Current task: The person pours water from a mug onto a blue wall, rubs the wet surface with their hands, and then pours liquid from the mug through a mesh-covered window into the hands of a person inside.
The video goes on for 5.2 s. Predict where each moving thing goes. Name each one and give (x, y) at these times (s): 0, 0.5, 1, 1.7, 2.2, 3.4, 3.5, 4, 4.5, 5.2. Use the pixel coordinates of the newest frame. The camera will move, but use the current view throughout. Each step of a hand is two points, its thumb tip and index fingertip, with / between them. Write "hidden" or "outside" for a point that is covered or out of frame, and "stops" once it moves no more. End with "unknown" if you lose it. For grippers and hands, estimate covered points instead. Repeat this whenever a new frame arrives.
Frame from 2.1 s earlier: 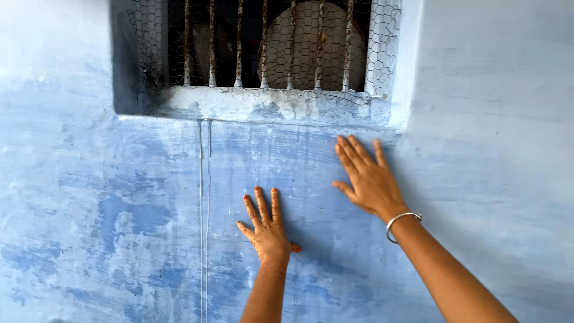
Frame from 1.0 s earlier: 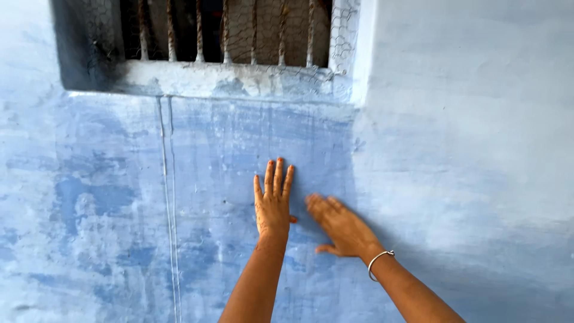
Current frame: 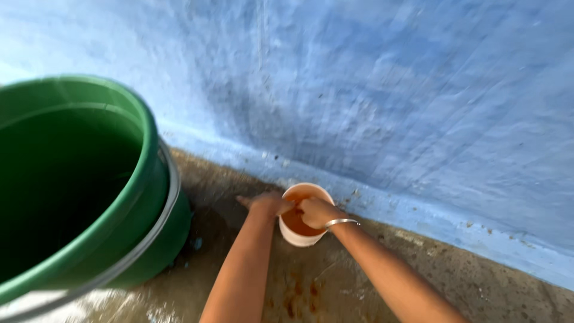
pale peach plastic mug: (305, 214) (320, 258) (298, 257) hidden hidden hidden hidden hidden hidden hidden
left hand: (291, 206)/(276, 201) (321, 245)/(297, 241) (301, 184)/(293, 185) outside outside outside outside (366, 15)/outside outside outside
right hand: (310, 215)/(310, 216) (305, 257)/(306, 262) (311, 177)/(329, 178) unknown

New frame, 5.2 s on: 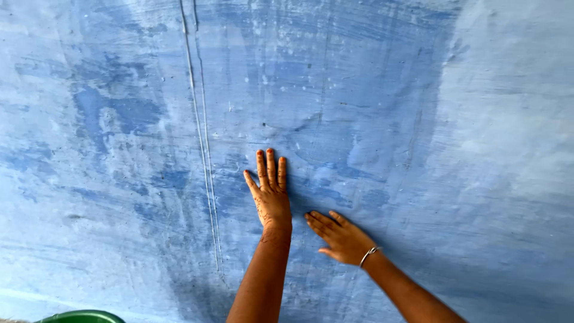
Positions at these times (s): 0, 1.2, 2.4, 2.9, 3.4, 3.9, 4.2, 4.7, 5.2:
left hand: (265, 193)/(282, 151) (267, 203)/(280, 159) (283, 215)/(277, 158) (284, 214)/(277, 157) (285, 211)/(277, 157) (286, 215)/(276, 172) (269, 303)/(255, 279) outside outside
right hand: (317, 252)/(308, 221) (324, 248)/(306, 220) (318, 259)/(298, 224) (305, 235)/(295, 192) (340, 218)/(342, 176) (336, 254)/(335, 218) outside outside outside

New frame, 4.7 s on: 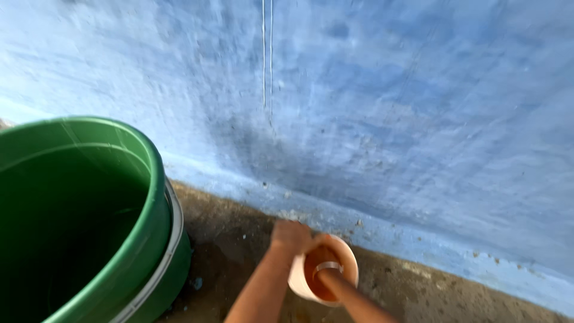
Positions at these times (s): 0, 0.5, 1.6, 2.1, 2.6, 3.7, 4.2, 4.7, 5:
pale peach plastic mug: (324, 270) (305, 268) (305, 268) (305, 268) (335, 261) (319, 262) stops
left hand: (327, 237)/(301, 240) (306, 214)/(296, 214) (311, 210)/(308, 206) (278, 233)/(274, 218) (299, 238)/(300, 235) (363, 215)/(365, 201) (350, 218)/(351, 203) (301, 212)/(297, 198) (286, 230)/(279, 223)
right hand: (303, 271)/(306, 268) (338, 211)/(346, 210) (408, 170)/(407, 128) (298, 260)/(299, 258) (305, 272)/(310, 278) (422, 208)/(405, 175) (453, 205)/(423, 179) (376, 231)/(360, 205) (303, 247)/(302, 246)

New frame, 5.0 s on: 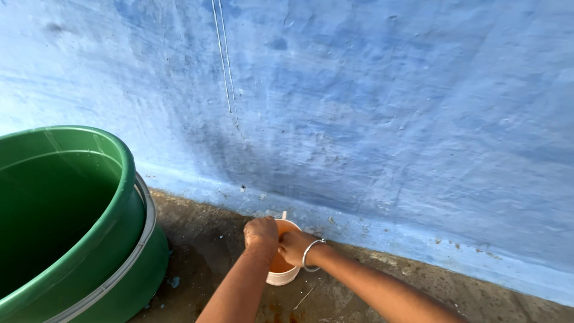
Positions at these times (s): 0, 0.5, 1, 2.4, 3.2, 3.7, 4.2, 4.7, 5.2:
pale peach plastic mug: (281, 252) (300, 255) (284, 263) (284, 263) (307, 268) (344, 214) (313, 216) (278, 210) (312, 215)
left hand: (267, 235)/(260, 230) (299, 241)/(300, 223) (298, 215)/(299, 214) (280, 237)/(274, 232) (292, 235)/(292, 233) (314, 194)/(315, 190) (291, 196)/(293, 193) (267, 194)/(270, 193) (322, 230)/(326, 190)
right hand: (281, 249)/(281, 249) (283, 272)/(288, 279) (361, 123)/(359, 128) (333, 208)/(334, 208) (292, 274)/(298, 280) (427, 45)/(424, 49) (378, 150)/(357, 122) (343, 189)/(327, 169) (305, 217)/(303, 220)

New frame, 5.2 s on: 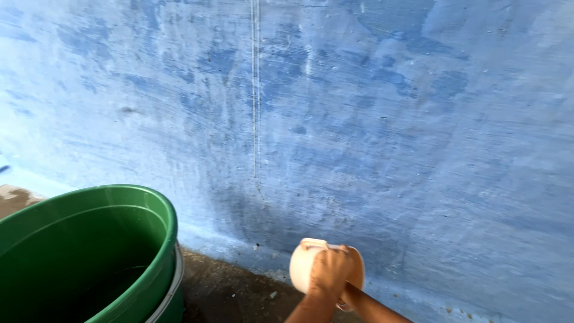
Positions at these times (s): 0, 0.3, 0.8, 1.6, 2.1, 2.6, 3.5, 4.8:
pale peach plastic mug: (325, 270) (315, 271) (261, 244) (238, 256) (234, 254) (320, 276) (291, 304) (338, 179)
left hand: (334, 284)/(338, 246) (331, 283)/(329, 257) (242, 233)/(240, 234) (232, 240)/(231, 241) (240, 245)/(234, 231) (337, 297)/(336, 252) (259, 267)/(253, 266) (275, 241)/(278, 240)
right hand: (316, 274)/(314, 277) (313, 265)/(312, 268) (280, 207)/(283, 211) (265, 204)/(250, 185) (286, 259)/(294, 260) (324, 269)/(326, 272) (296, 299)/(293, 296) (338, 131)/(333, 140)

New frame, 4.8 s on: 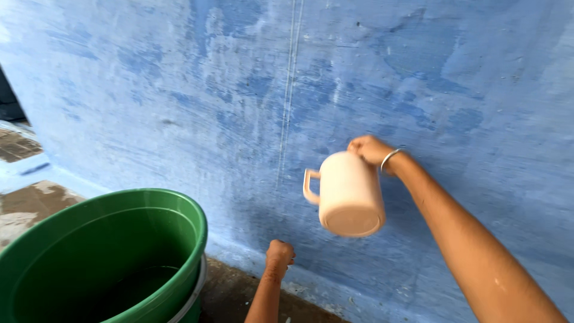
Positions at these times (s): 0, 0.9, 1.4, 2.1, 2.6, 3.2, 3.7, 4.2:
pale peach plastic mug: (350, 194) (323, 276) (315, 277) (281, 272) (303, 277) (306, 275) (302, 258) (260, 206)
left hand: (287, 249)/(290, 249) (301, 241)/(297, 258) (341, 273)/(338, 270) (277, 236)/(272, 246) (298, 238)/(292, 253) (307, 239)/(298, 252) (293, 231)/(291, 243) (237, 184)/(238, 196)
right hand: (351, 151)/(347, 159) (337, 256)/(335, 254) (328, 281)/(316, 285) (359, 247)/(358, 252) (371, 176)/(376, 143) (365, 209)/(355, 181) (337, 231)/(344, 241) (281, 203)/(275, 207)

